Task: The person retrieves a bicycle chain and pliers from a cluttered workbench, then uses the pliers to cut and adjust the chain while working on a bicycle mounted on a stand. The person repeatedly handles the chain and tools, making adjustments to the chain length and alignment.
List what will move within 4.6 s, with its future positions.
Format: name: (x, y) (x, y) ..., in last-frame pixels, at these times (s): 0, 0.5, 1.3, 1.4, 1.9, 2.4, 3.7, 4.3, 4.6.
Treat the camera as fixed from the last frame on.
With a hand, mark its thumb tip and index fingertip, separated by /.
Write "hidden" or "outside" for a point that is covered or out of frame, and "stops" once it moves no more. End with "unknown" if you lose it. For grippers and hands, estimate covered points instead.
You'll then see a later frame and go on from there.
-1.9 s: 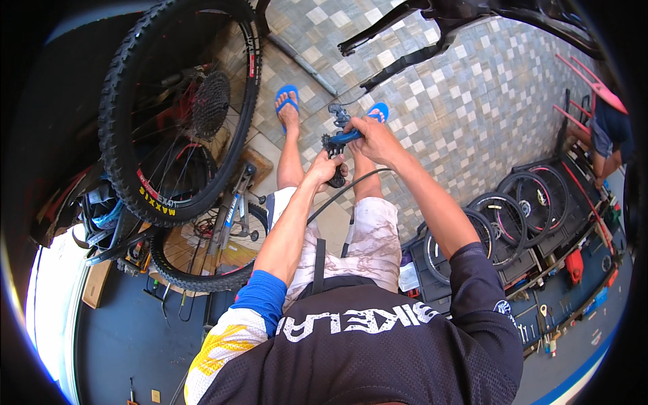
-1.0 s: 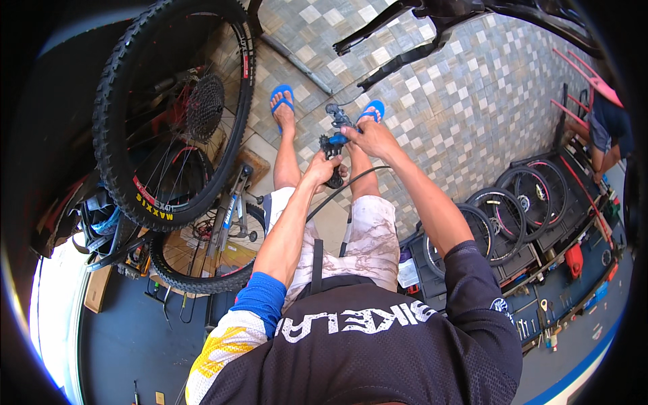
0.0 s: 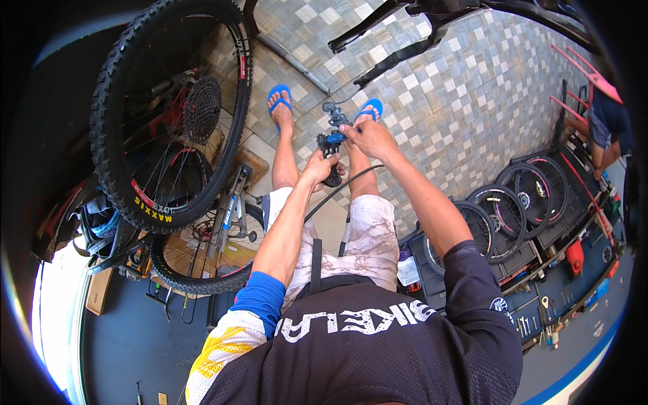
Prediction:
blue T-handle hex wrench: (338, 137) (341, 134) (340, 135) (338, 136) (350, 136) (355, 158) (349, 168) stops
right hand: (345, 134)/(356, 136) (343, 131)/(350, 128) (340, 133)/(344, 126) (343, 131)/(347, 128) (340, 141)/(341, 132) (345, 139)/(344, 138) (331, 148)/(335, 141) (332, 149)/(335, 142) (338, 148)/(338, 146)

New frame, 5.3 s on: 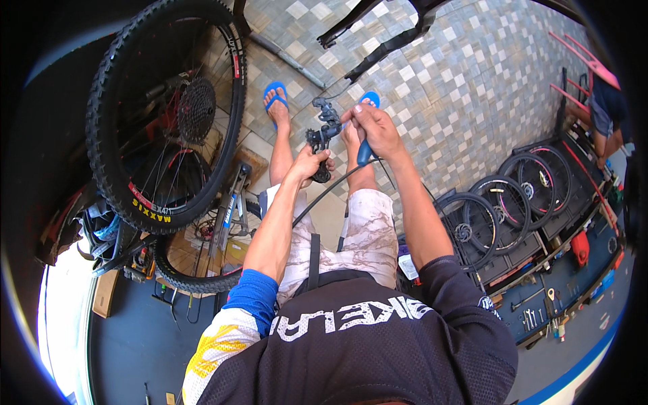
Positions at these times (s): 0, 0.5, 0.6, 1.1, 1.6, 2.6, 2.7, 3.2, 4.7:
black rear derailleur: (323, 137) (319, 140) (320, 138) (323, 143) (335, 145) (335, 149) (335, 150) (331, 136) (338, 125)
blue T-handle hex wrench: (363, 151) (336, 149) (333, 148) (330, 153) (340, 155) (339, 157) (339, 157) (370, 140) (366, 109)
left hand: (330, 150)/(324, 150) (327, 147)/(326, 148) (322, 140)/(327, 145) (307, 137)/(318, 144) (314, 154)/(310, 149) (319, 156)/(313, 175) (331, 152)/(340, 171) (329, 126)/(345, 141) (346, 130)/(352, 131)
right hand: (354, 110)/(343, 118) (320, 123)/(324, 138) (317, 122)/(322, 135) (316, 127)/(327, 138) (326, 131)/(337, 139) (324, 133)/(333, 141) (322, 133)/(331, 141) (357, 116)/(349, 111) (376, 73)/(370, 95)

